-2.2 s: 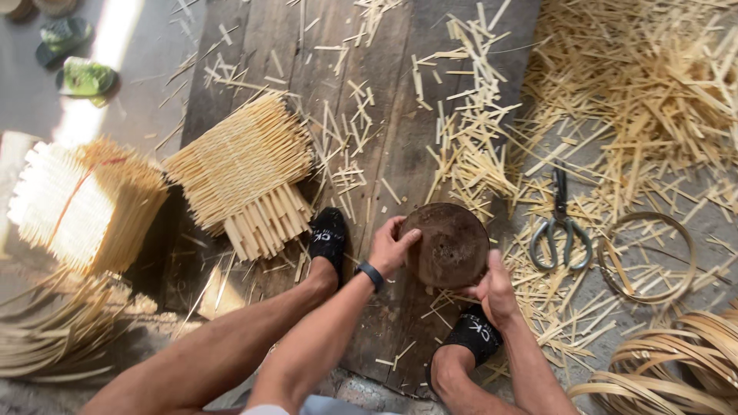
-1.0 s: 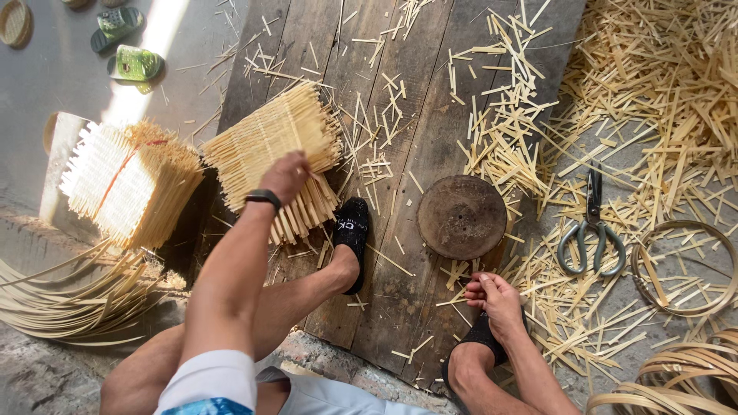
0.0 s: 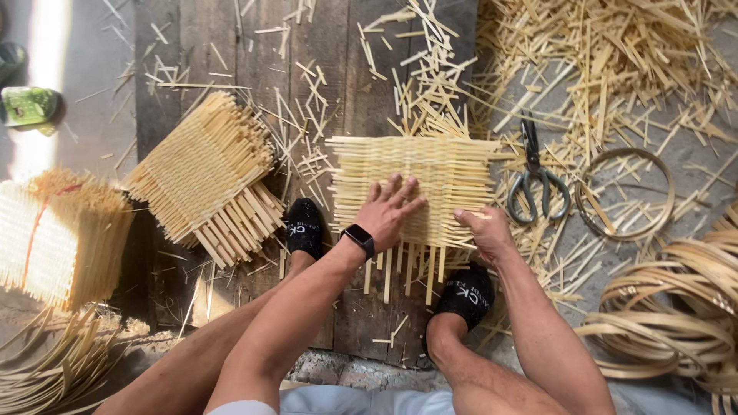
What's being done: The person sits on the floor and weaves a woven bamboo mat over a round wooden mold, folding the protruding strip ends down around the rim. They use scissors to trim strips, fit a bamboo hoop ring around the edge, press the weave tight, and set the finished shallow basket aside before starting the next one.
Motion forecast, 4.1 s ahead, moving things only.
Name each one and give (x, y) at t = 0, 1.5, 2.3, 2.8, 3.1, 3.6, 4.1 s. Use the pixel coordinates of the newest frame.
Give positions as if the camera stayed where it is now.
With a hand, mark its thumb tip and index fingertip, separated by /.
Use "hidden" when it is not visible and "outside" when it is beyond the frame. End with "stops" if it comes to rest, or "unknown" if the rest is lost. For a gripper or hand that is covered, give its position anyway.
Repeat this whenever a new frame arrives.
woven bamboo mat: (413, 190) (405, 193) (406, 204) stops
bamboo hoop ring: hidden (632, 168) (481, 351) (419, 248) (420, 263) (415, 199) (413, 191)
left hand: (392, 231)/(424, 195) (405, 249)/(420, 204) (424, 182)/(429, 241) (349, 159)/(366, 167) (380, 163)/(372, 185) (357, 156)/(370, 166) (369, 182)/(366, 176)
right hand: (456, 214)/(458, 211) (735, 229)/(725, 223) (442, 239)/(451, 237) (515, 180)/(486, 192) (490, 180)/(472, 205) (489, 184)/(479, 176) (462, 189)/(462, 178)

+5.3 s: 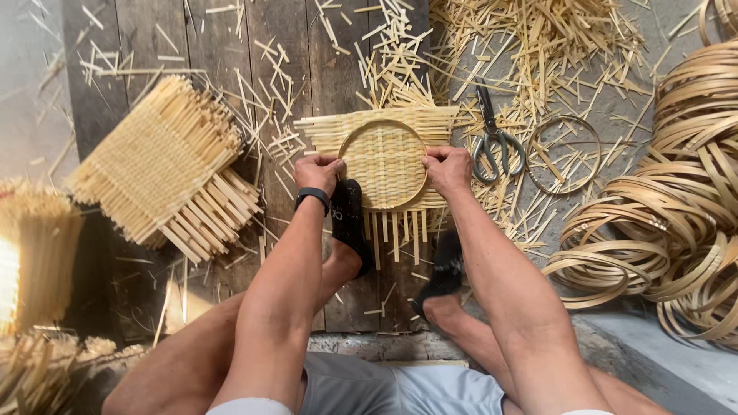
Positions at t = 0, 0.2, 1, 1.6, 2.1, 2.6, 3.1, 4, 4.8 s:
woven bamboo mat: (382, 161) (382, 161) (389, 140) (391, 139) (383, 141) (387, 154) (397, 148) (465, 149) (404, 163)
bamboo hoop ring: (383, 164) (381, 165) (394, 166) (394, 166) (387, 174) (387, 180) (394, 168) hidden hidden
large metal scissors: (492, 138) (492, 138) (492, 138) (492, 138) (492, 138) (492, 138) (492, 138) (492, 138) (483, 163)
left hand: (341, 162)/(334, 160) (339, 163)/(334, 162) (379, 134)/(379, 130) (383, 138)/(382, 131) (380, 133)/(377, 136) (371, 129)/(369, 143) (384, 128)/(372, 144) (406, 149)/(380, 138) (405, 217)/(402, 168)
right hand: (426, 159)/(428, 150) (425, 160)/(428, 153) (363, 225)/(360, 177) (361, 210)/(360, 179) (394, 132)/(393, 131) (400, 132)/(408, 156) (374, 229)/(367, 172) (522, 195)/(533, 187) (487, 198)/(501, 180)

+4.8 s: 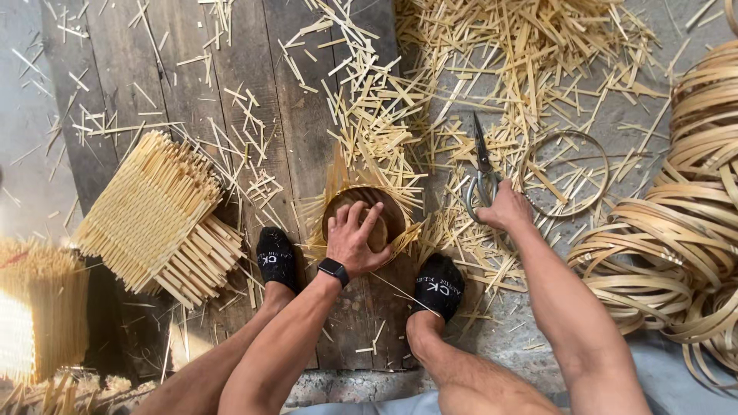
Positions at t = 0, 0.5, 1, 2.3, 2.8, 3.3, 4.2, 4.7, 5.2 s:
round wooden mold: (364, 219) (372, 203) (384, 208) (383, 212) (383, 216) (383, 216) (378, 212) stops
woven bamboo mat: (360, 214) (370, 196) (379, 200) (379, 204) (381, 210) stops
large metal scissors: (484, 175) (462, 233) (453, 207) (449, 196) (449, 196) (450, 196) (435, 188) (436, 187) (435, 200)
left hand: (391, 249)/(381, 200) (402, 219)/(360, 180) (406, 233)/(380, 187) (392, 240)/(408, 201) (406, 228)/(376, 189) (394, 238)/(393, 194) (402, 228)/(377, 185) (391, 240)/(389, 193) (401, 232)/(375, 187)
right hand: (489, 214)/(505, 193) (456, 249)/(476, 226) (460, 213)/(480, 203) (467, 192)/(481, 197) (454, 208)/(478, 198) (454, 194)/(473, 190) (464, 184)/(474, 185) (461, 181)/(467, 183) (462, 202)/(474, 198)

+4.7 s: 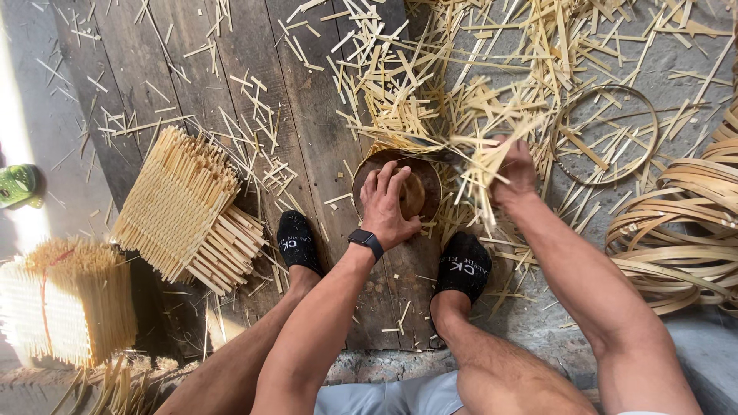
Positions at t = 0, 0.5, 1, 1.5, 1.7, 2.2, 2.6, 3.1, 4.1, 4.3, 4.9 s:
round wooden mold: (397, 191) (396, 191) (397, 192) (397, 194) (395, 195) (394, 192) (391, 196) (391, 197) (401, 207) (405, 203) (413, 199)
large metal scissors: (459, 159) (459, 173) (464, 174) (464, 171) (467, 171) (540, 196) (545, 162) (526, 121) stops
left hand: (413, 219)/(407, 169) (423, 210)/(392, 164) (424, 213)/(395, 164) (419, 225)/(414, 173) (406, 233)/(416, 184) (419, 205)/(376, 163) (373, 161)/(370, 149) (387, 147)/(386, 146) (366, 191)/(360, 189) (367, 187)/(362, 185) (393, 222)/(394, 221)
right hand: (487, 151)/(494, 153) (489, 174)/(503, 168) (486, 157)/(498, 161) (477, 168)/(494, 162) (489, 161)/(495, 167) (532, 213)/(550, 217) (514, 169)/(535, 162) (502, 164)/(525, 140) (441, 208)/(441, 213) (447, 198)/(446, 202) (445, 216)/(443, 225)

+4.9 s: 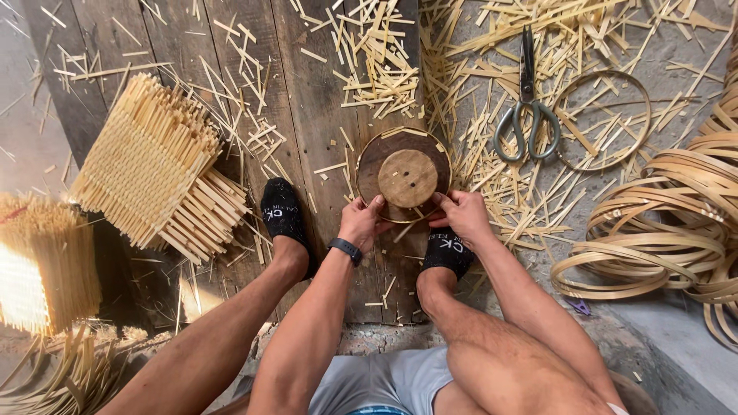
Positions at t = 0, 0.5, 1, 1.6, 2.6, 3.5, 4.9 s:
round wooden mold: (404, 175) (419, 170) (429, 180) (466, 170) (389, 150) hidden hidden
woven bamboo mat: hidden (414, 164) (363, 160) outside stops
bamboo hoop ring: hidden (416, 165) (363, 160) outside hidden hidden hidden
woven bamboo mat: (148, 158) (148, 158) (148, 158) (148, 158) (137, 146) (377, 150) (380, 162)
left hand: (382, 198)/(382, 197) (396, 197)/(389, 169) (314, 138)/(331, 138) (289, 86)/(291, 82) (217, 160)/(210, 153) (419, 211)/(419, 204) (371, 200)/(404, 165)
right hand: (435, 195)/(432, 204) (418, 187)/(434, 167) (449, 199)/(433, 175) (481, 185)/(463, 172) (421, 174)/(419, 187) (434, 153)/(428, 157) (564, 157)/(566, 157)

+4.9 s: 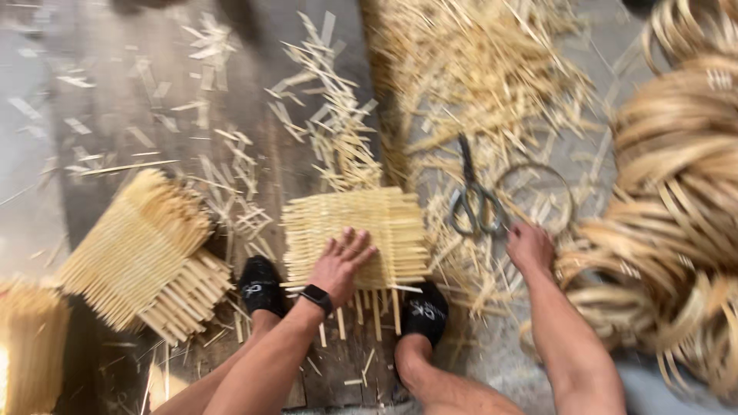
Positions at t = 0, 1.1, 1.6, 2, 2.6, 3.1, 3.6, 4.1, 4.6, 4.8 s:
bamboo hoop ring: (534, 203) (371, 214) (351, 266) (328, 244) (342, 226) (358, 233) (355, 235) (359, 236) stops
left hand: (346, 275)/(375, 242) (319, 189)/(336, 237) (276, 187)/(282, 210) (241, 199)/(253, 221) (280, 211)/(290, 209) (317, 235)/(313, 230) (312, 234)/(308, 231) (318, 236)/(313, 232) (319, 237)/(314, 233) (329, 216)/(321, 209)
right hand: (510, 232)/(512, 232) (342, 227)/(349, 211) (397, 179)/(370, 198) (390, 206)/(373, 236) (393, 211)/(392, 203) (399, 225)/(402, 220) (394, 227)/(397, 221) (399, 226)/(402, 218) (400, 229)/(404, 221) (372, 251)/(380, 212)

